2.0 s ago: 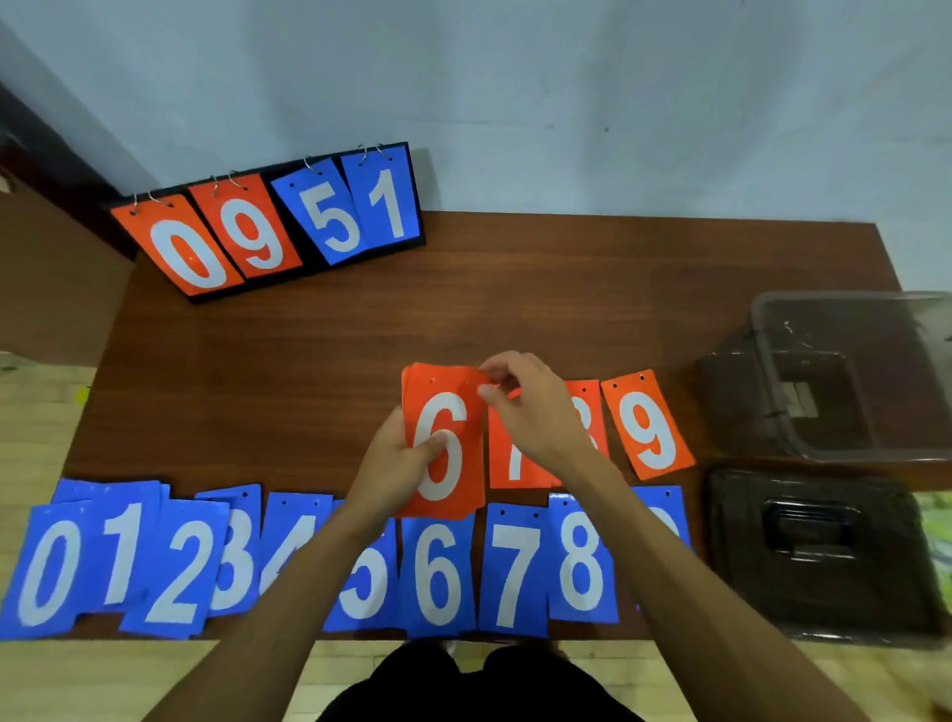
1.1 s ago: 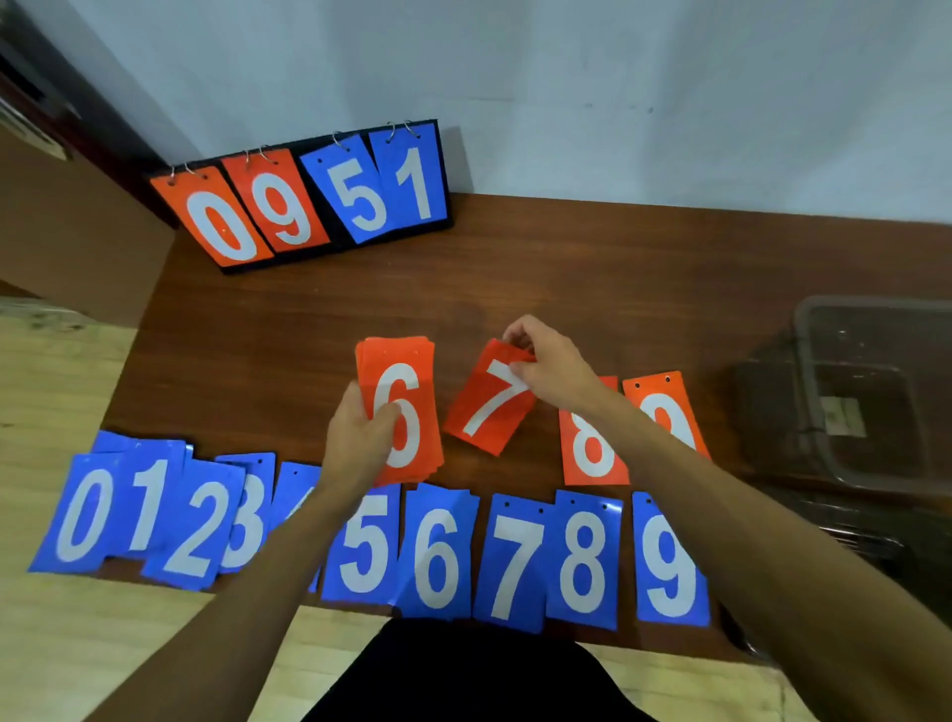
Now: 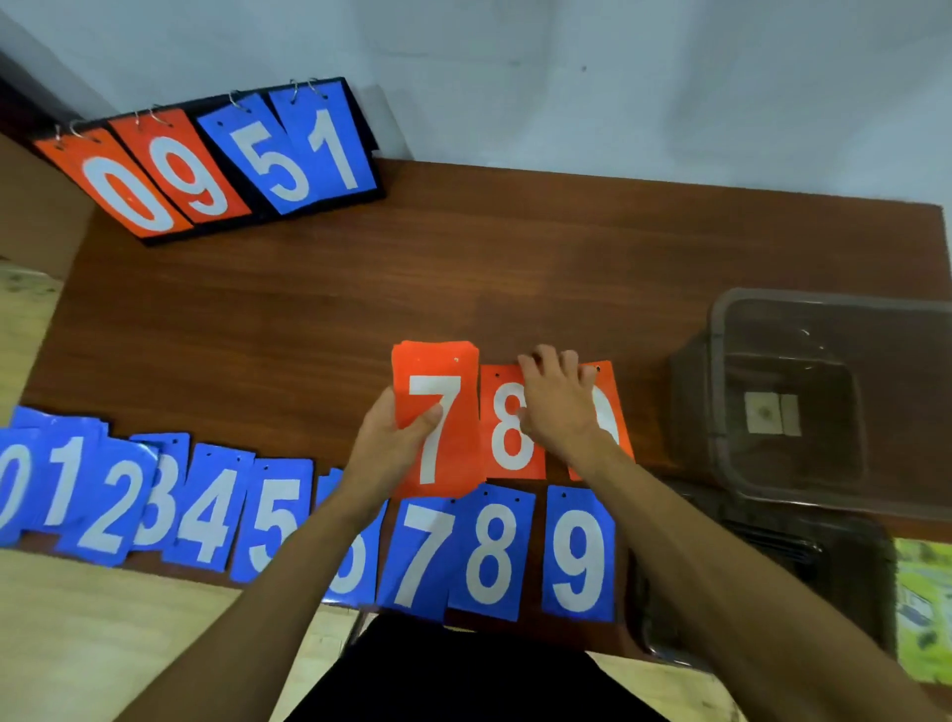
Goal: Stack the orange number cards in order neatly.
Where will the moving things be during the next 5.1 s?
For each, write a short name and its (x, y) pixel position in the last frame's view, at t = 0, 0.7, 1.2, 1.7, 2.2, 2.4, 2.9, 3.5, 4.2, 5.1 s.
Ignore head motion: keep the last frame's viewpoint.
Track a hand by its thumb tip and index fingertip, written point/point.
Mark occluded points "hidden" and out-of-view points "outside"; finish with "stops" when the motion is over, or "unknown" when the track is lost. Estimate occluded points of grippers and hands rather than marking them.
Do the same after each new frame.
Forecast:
stack of orange number cards: (437, 418) (417, 399) (485, 439) (467, 425) (411, 401) (376, 377) (363, 375) (486, 359) (500, 363) (582, 363)
orange number 7 card: (437, 421) (408, 409) hidden hidden hidden hidden hidden hidden hidden hidden
orange number 8 card: (512, 423) (519, 429) (493, 452) (478, 436) (408, 412) (360, 387) hidden hidden hidden hidden
orange number 9 card: (602, 411) (602, 411) (602, 411) (576, 421) (535, 417) (498, 394) (326, 388) hidden hidden hidden
left hand: (441, 397)/(425, 377) (410, 386)/(396, 360) (497, 432)/(477, 401) (476, 416)/(457, 391) (406, 393)/(392, 366) (360, 364)/(352, 340) (339, 359)/(329, 323) (451, 337)/(402, 313) (450, 327)/(462, 322) (574, 325)/(579, 276)
right hand: (520, 408)/(523, 354) (535, 372)/(541, 357) (531, 402)/(543, 393) (565, 438)/(616, 391) (558, 389)/(560, 382) (525, 367)/(536, 358) (362, 361)/(367, 362) (505, 377)/(511, 364) (537, 337)/(545, 331) (615, 354)/(604, 343)

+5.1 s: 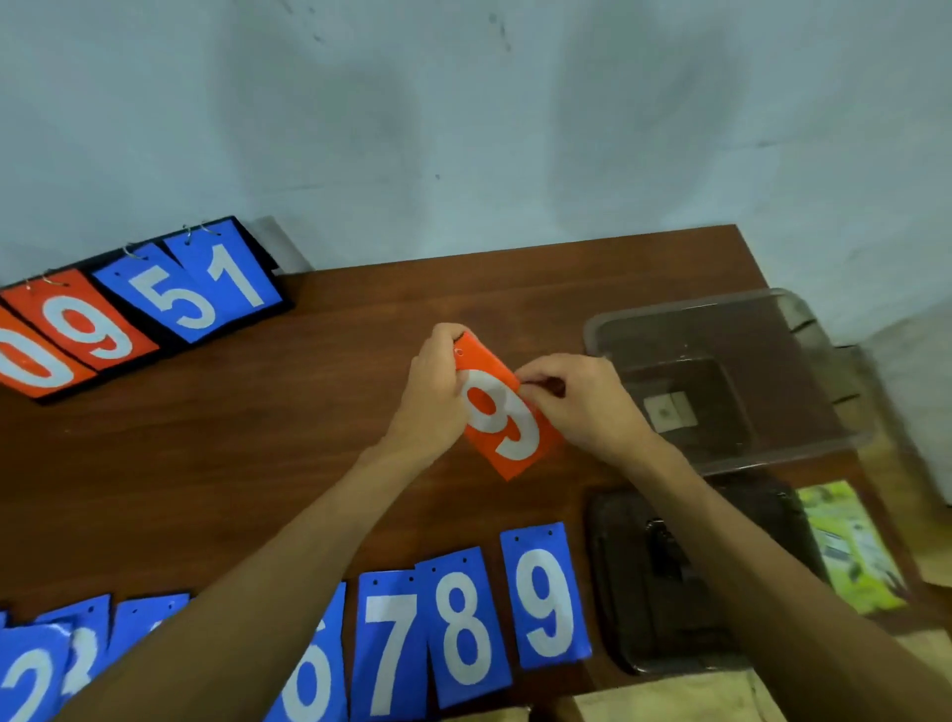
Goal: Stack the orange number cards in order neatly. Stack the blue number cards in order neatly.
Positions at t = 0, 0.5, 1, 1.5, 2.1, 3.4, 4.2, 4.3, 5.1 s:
stack of orange number cards: (498, 406) (658, 393) (615, 419) (623, 412) stops
blue number 2 cards: (25, 680) (25, 680) (25, 680) (25, 680) (25, 680) (25, 680) (25, 680) (25, 680) (19, 718)
left hand: (475, 374)/(469, 332) (608, 400)/(588, 362) (608, 410)/(593, 370) (449, 434)/(450, 423) outside outside outside outside outside
right hand: (514, 389)/(504, 382) (701, 380)/(698, 378) (658, 395)/(661, 395) (503, 385)/(501, 383) (79, 601)/(119, 560) outside outside outside/(22, 594) (23, 676)/outside

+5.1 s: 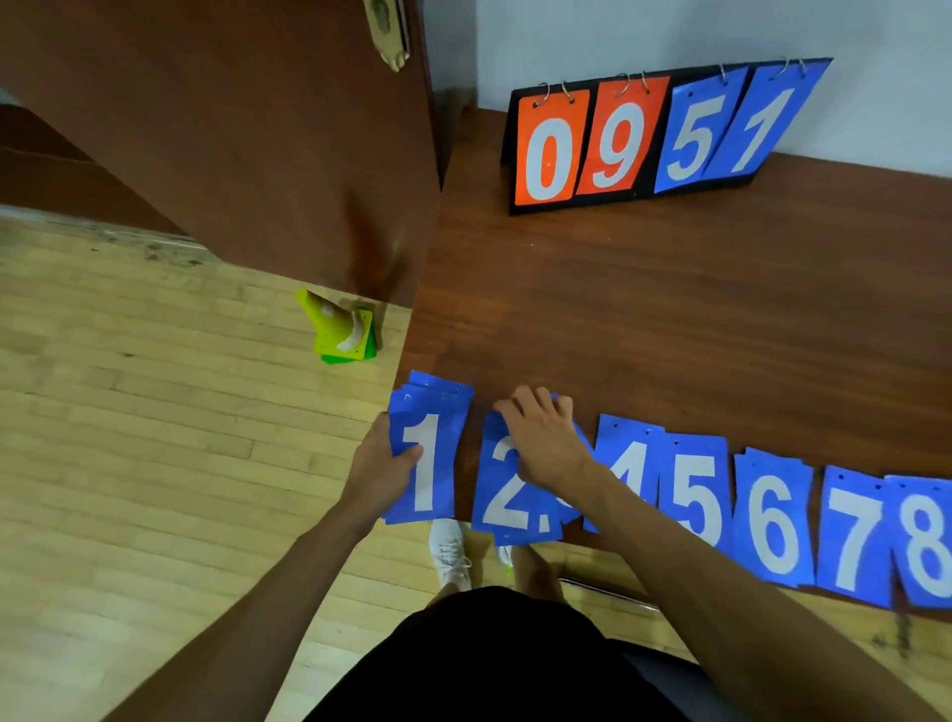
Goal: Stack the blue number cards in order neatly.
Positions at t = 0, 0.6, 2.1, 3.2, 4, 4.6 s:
blue number 2 cards: (513, 479) (515, 485) (467, 439) hidden hidden hidden
blue number 3 cards: (570, 484) (570, 484) (557, 466) (542, 484) (550, 400) hidden
blue number 4 cards: (625, 472) (625, 472) (625, 472) (625, 472) (633, 433) (604, 465)
stack of blue number cards: (427, 450) (438, 454) (470, 431) (540, 480) (550, 397) (603, 461)
left hand: (417, 441)/(409, 417) (431, 445)/(426, 425) (468, 415)/(456, 399) (542, 469)/(541, 444) (549, 386)/(538, 370) (604, 445)/(598, 421)
right hand: (526, 448)/(501, 401) (527, 452)/(513, 414) (556, 446)/(560, 390) (585, 435)/(599, 430) (652, 399)/(649, 397) (653, 425)/(658, 403)

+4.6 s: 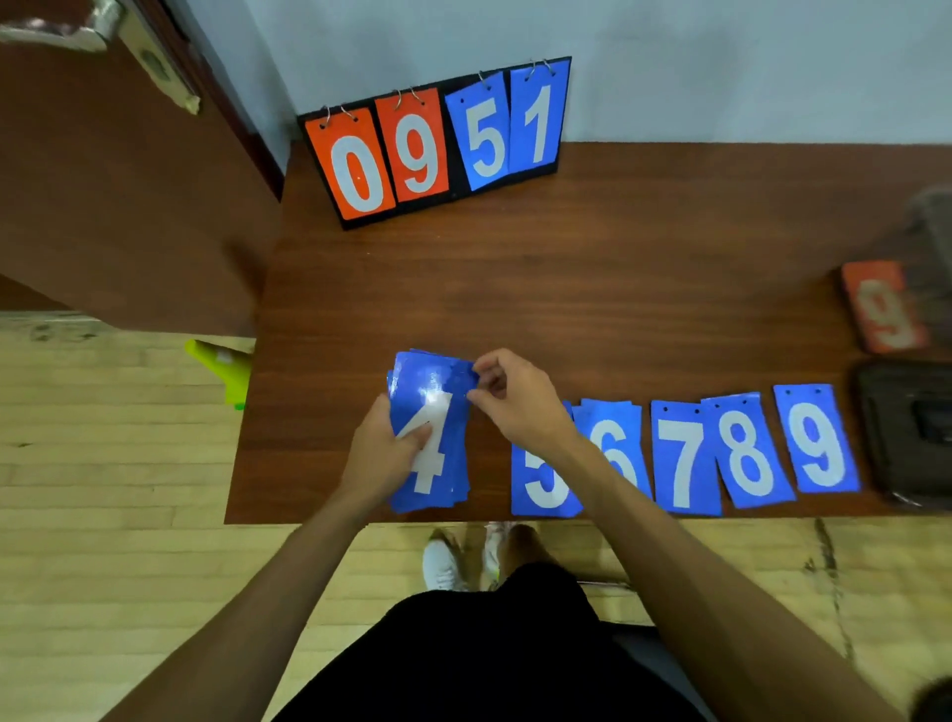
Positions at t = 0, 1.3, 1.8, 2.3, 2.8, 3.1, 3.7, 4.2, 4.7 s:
blue number 4 cards: (428, 435) (450, 390) hidden hidden hidden hidden hidden hidden hidden
blue number 5 cards: (543, 473) (504, 406) (467, 437) (517, 422) (539, 420) (546, 400) hidden hidden hidden
blue number 6 cards: (614, 451) (614, 451) (614, 451) (614, 451) (617, 452) (661, 415) (658, 416) (674, 410) (691, 405)
blue number 7 cards: (684, 457) (684, 457) (684, 457) (684, 457) (684, 457) (684, 457) (684, 457) (684, 457) (689, 436)
stack of blue number cards: (428, 432) (449, 388) (469, 436) (517, 423) (536, 420) (540, 401) (638, 397) (655, 403) (668, 399)
left hand: (427, 417)/(419, 396) (443, 377)/(438, 362) (474, 419)/(466, 398) (515, 404)/(502, 391) (533, 404)/(521, 397) (532, 384)/(520, 375) (651, 378)/(638, 348) (655, 388)/(641, 365) (668, 388)/(646, 369)
right hand: (468, 389)/(472, 369) (518, 371)/(507, 356) (486, 389)/(475, 367) (614, 439)/(610, 385) (611, 423)/(608, 405) (644, 379)/(667, 379) (645, 361)/(653, 335) (707, 421)/(696, 389) (696, 394)/(688, 380)

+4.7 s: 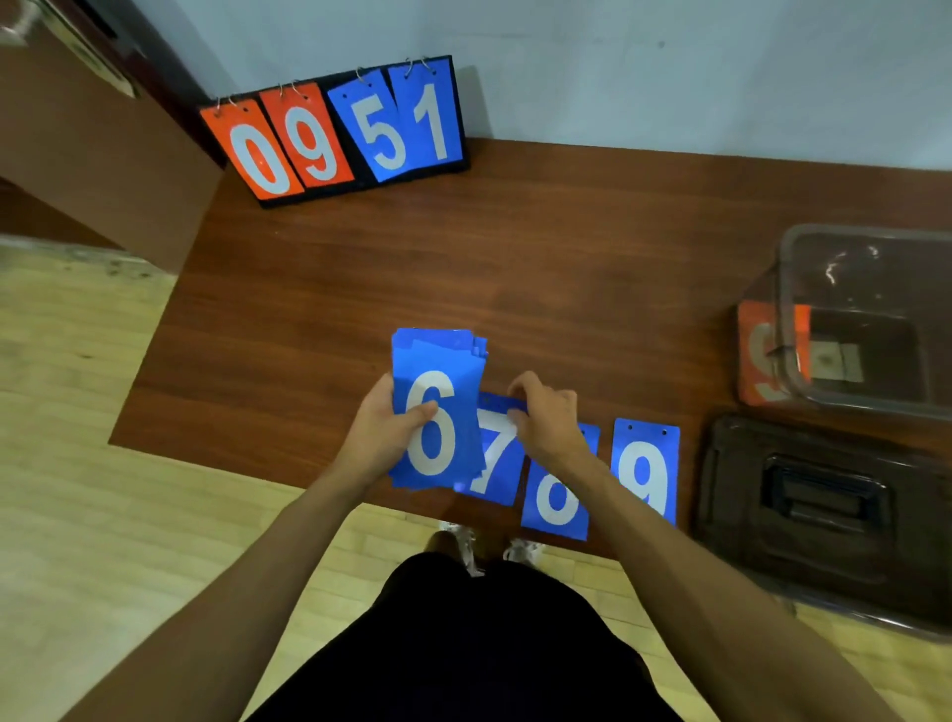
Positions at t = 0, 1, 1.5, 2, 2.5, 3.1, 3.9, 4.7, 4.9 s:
blue number 7 cards: (492, 450) (478, 430) (490, 408) (524, 389) hidden hidden hidden hidden hidden
blue number 8 cards: (559, 488) (559, 488) (559, 488) (626, 412) (573, 419) (577, 395) hidden hidden hidden
blue number 9 card: (644, 472) (644, 472) (644, 472) (644, 472) (644, 472) (622, 448) (518, 328) hidden hidden
stack of blue number cards: (437, 408) (480, 418) (497, 397) (530, 379) (575, 402) (572, 386) (522, 315) (478, 295) (513, 290)
left hand: (435, 398)/(426, 376) (489, 397)/(486, 372) (493, 385)/(489, 363) (525, 363)/(524, 342) (575, 381)/(564, 358) (564, 362)/(563, 349) (528, 295)/(519, 266) (484, 257)/(439, 228) (514, 255)/(489, 260)
right hand: (516, 411)/(512, 395) (519, 374)/(525, 372) (580, 446)/(595, 425) (645, 375)/(650, 367) (622, 373)/(633, 357) (646, 417)/(642, 401) (551, 285)/(568, 260) (508, 318)/(501, 297) (542, 305)/(532, 288)

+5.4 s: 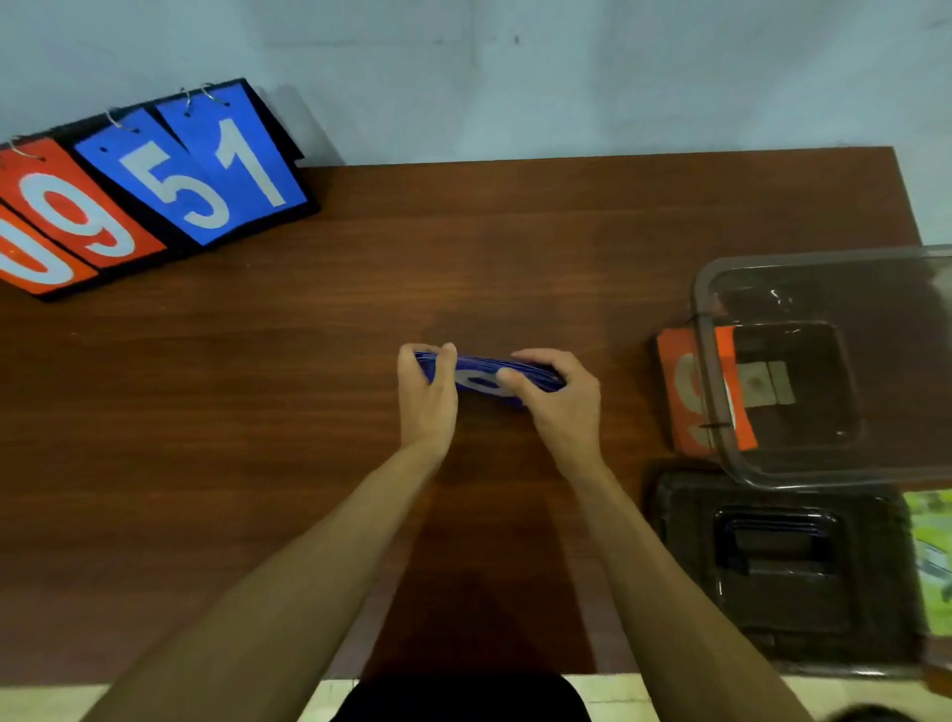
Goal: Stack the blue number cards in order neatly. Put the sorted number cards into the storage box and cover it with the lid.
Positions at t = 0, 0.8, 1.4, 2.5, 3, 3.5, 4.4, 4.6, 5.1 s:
stack of blue number cards: (488, 375) (502, 398) (479, 415) (853, 362) (815, 384) (880, 395) stops
dark storage box lid with handle: (785, 569) (785, 569) (785, 569) (785, 569) (785, 569) (785, 569) (886, 608) outside (914, 374)
left hand: (448, 343)/(442, 344) (510, 434)/(475, 367) (452, 398)/(446, 378) (769, 371)/(766, 335) (720, 360)/(704, 318) (746, 448)/(743, 419) (744, 608)/(704, 573) (815, 630)/(765, 582) (765, 376)/(730, 348)
right hand: (499, 369)/(512, 355) (578, 325)/(549, 361) (498, 421)/(511, 415) (898, 360)/(892, 346) (864, 366)/(865, 370) outside outside outside outside

